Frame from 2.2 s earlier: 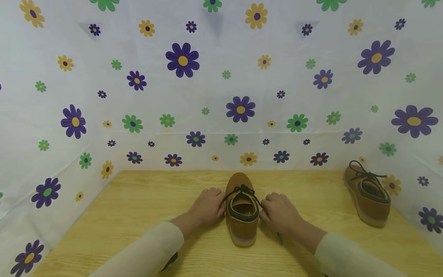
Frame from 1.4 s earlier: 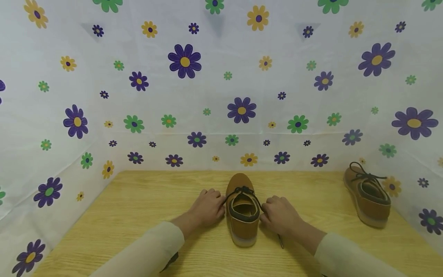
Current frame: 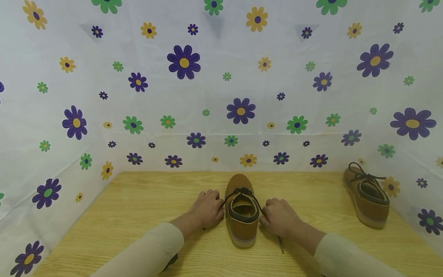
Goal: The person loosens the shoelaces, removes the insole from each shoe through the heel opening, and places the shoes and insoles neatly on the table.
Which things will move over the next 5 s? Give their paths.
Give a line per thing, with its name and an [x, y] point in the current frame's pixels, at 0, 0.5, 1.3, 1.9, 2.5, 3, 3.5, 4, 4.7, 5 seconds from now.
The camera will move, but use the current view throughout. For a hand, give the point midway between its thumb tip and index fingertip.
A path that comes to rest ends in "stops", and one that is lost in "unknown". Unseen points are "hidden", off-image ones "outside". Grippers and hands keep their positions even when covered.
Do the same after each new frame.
right hand: [257, 214] [257, 213] [248, 198] [248, 199] [250, 201] [253, 202] [256, 204] [257, 205] stops

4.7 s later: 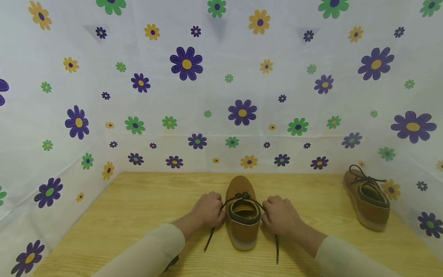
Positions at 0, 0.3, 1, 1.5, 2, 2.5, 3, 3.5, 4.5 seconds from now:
left hand: [211, 208] [211, 209] [199, 209] [209, 203] [224, 194] [230, 191] [234, 191] [233, 190] [229, 189]
right hand: [258, 208] [258, 209] [274, 209] [270, 206] [257, 196] [240, 190] [238, 191] [238, 192] [242, 193]

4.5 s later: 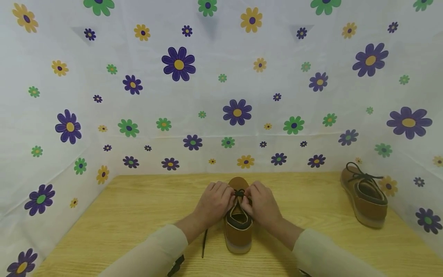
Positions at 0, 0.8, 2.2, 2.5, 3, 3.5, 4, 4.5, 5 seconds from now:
left hand: [225, 190] [222, 191] [221, 191] [221, 191] [219, 192] [217, 193] [216, 196] stops
right hand: [239, 193] [239, 195] [240, 195] [240, 195] [242, 194] [245, 195] [246, 197] stops

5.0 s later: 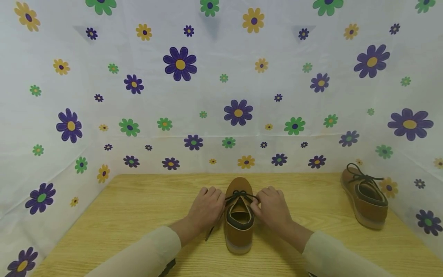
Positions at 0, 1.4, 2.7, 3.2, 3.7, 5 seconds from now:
right hand: [249, 197] [251, 200] [258, 203] stops

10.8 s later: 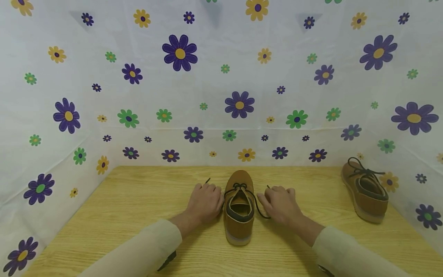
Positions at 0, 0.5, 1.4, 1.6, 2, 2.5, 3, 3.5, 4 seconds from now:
left hand: [212, 192] [218, 192] [222, 197] [223, 197] [223, 192] [221, 190] [219, 189] [217, 189] [214, 191]
right hand: [254, 196] [248, 195] [242, 198] [242, 199] [244, 198] [246, 194] [249, 195] [253, 198] [255, 199]

